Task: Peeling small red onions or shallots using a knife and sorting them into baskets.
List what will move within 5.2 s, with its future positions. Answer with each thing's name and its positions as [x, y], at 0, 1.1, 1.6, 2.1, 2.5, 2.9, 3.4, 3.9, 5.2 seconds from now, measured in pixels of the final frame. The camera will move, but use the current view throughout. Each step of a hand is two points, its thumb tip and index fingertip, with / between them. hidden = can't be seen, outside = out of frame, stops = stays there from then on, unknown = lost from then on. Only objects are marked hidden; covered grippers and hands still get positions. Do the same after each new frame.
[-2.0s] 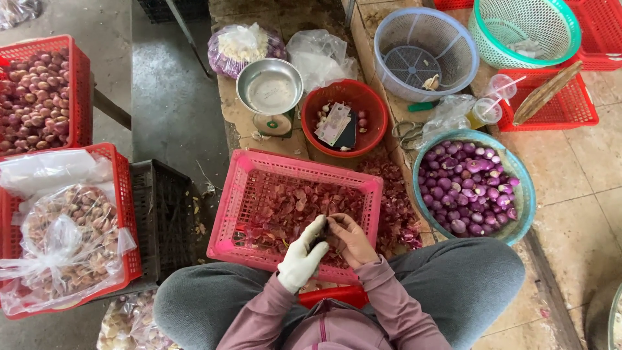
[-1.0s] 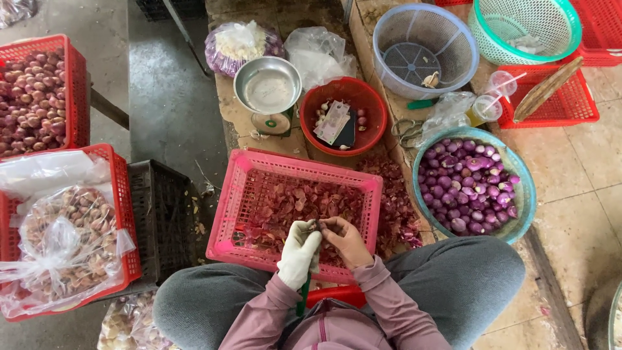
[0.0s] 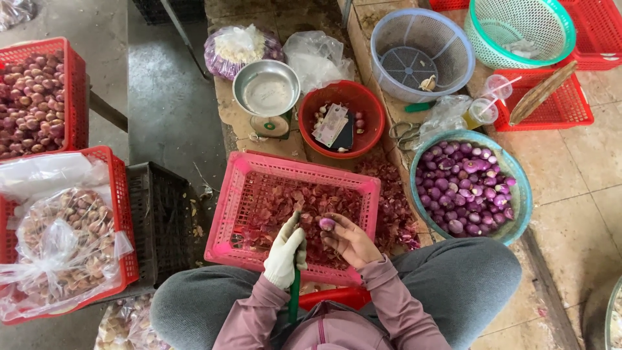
green-handled knife: [296, 265] [298, 266] [302, 270] [300, 269] [297, 270] [302, 273] [301, 271] [305, 271] [306, 275]
left hand: [300, 232]/[297, 210] [306, 236]/[302, 213] [306, 237]/[310, 214] [305, 231]/[302, 214] [302, 232]/[299, 216] [316, 242]/[313, 220] [304, 231]/[306, 220] [319, 246]/[316, 219] [319, 250]/[319, 220]
right hand: [337, 226]/[326, 214] [332, 229]/[328, 214] [336, 225]/[330, 211] [348, 222]/[340, 217] [329, 244]/[321, 238] [328, 225]/[323, 213] [323, 223]/[318, 209] [328, 224]/[326, 222] [332, 229]/[329, 220]

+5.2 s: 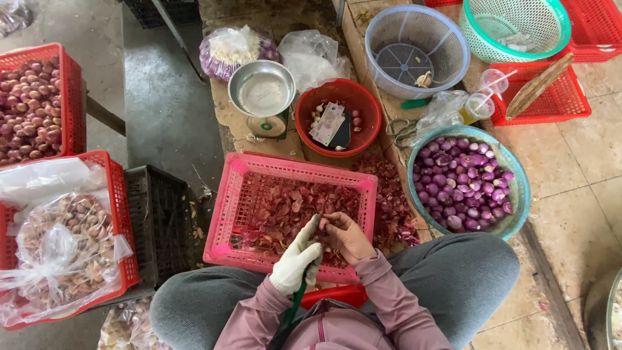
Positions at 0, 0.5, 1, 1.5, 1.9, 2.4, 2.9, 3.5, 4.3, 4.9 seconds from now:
green-handled knife: [304, 272] [303, 274] [305, 272] [305, 273] [302, 272] [297, 267] [299, 267] [294, 266] [271, 266] [280, 267]
small round purple shallot: [323, 225] [322, 224] [322, 222] [323, 224] [318, 224] [318, 221] [337, 214] hidden hidden hidden
left hand: [317, 247]/[316, 217] [308, 240]/[315, 217] [313, 242]/[314, 218] [316, 246]/[317, 217] [307, 239]/[312, 216] [296, 231]/[293, 209] [310, 241]/[300, 205] [297, 231]/[297, 213] [260, 226]/[259, 210] [283, 231]/[275, 210]
right hand: [330, 226]/[327, 218] [328, 228]/[327, 218] [328, 227]/[328, 216] [328, 224]/[326, 217] [328, 224]/[318, 213] [329, 222]/[319, 212] [346, 219]/[342, 206] [402, 185]/[399, 181] [319, 235]/[309, 220] [311, 208]/[310, 206]

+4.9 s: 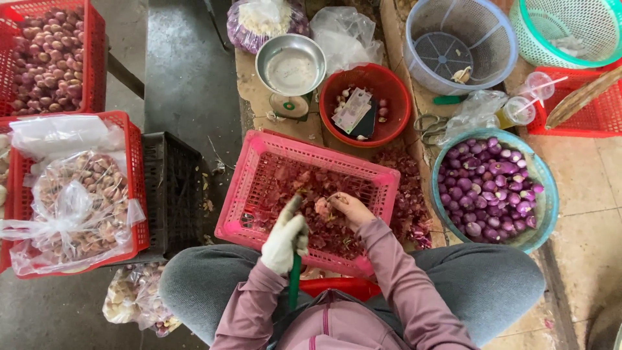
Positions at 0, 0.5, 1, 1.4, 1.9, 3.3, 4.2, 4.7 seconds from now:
green-handled knife: [295, 255] [309, 258] [310, 256] [309, 254] [320, 247] [317, 262] stops
sprouted purple shallot: [333, 202] [336, 210] [332, 217] [335, 214] [340, 214] [339, 213] [342, 213] [340, 220]
left hand: [302, 220]/[295, 197] [326, 233]/[321, 206] [319, 220]/[319, 212] [323, 233]/[320, 204] [333, 243]/[329, 203] [331, 232]/[331, 206] [327, 233]/[334, 211] [332, 241]/[334, 210]
right hand: [329, 199]/[328, 196] [329, 213]/[331, 201] [326, 223]/[331, 208] [333, 219]/[335, 200] [344, 217]/[345, 208] [338, 224]/[337, 207] [348, 221]/[339, 206] [342, 227]/[340, 210]

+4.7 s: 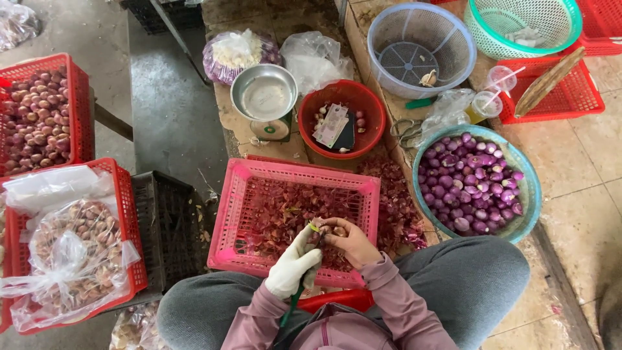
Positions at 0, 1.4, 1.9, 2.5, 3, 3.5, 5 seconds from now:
green-handled knife: [303, 277] [309, 270] [306, 282] [312, 279] [314, 269] [311, 257] [317, 254]

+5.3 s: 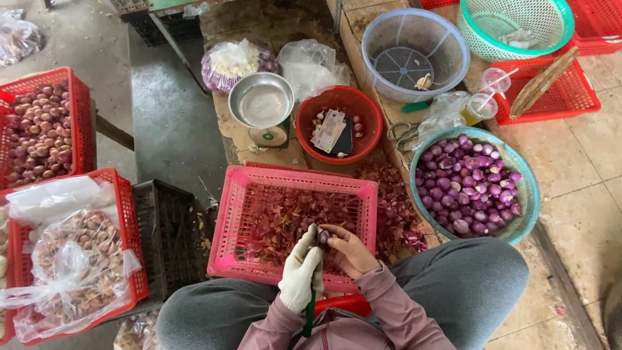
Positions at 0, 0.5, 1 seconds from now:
green-handled knife: [313, 282] [317, 260] [300, 279]
left hand: [315, 251]/[314, 227] [324, 263]/[318, 228] [306, 249]/[307, 224]

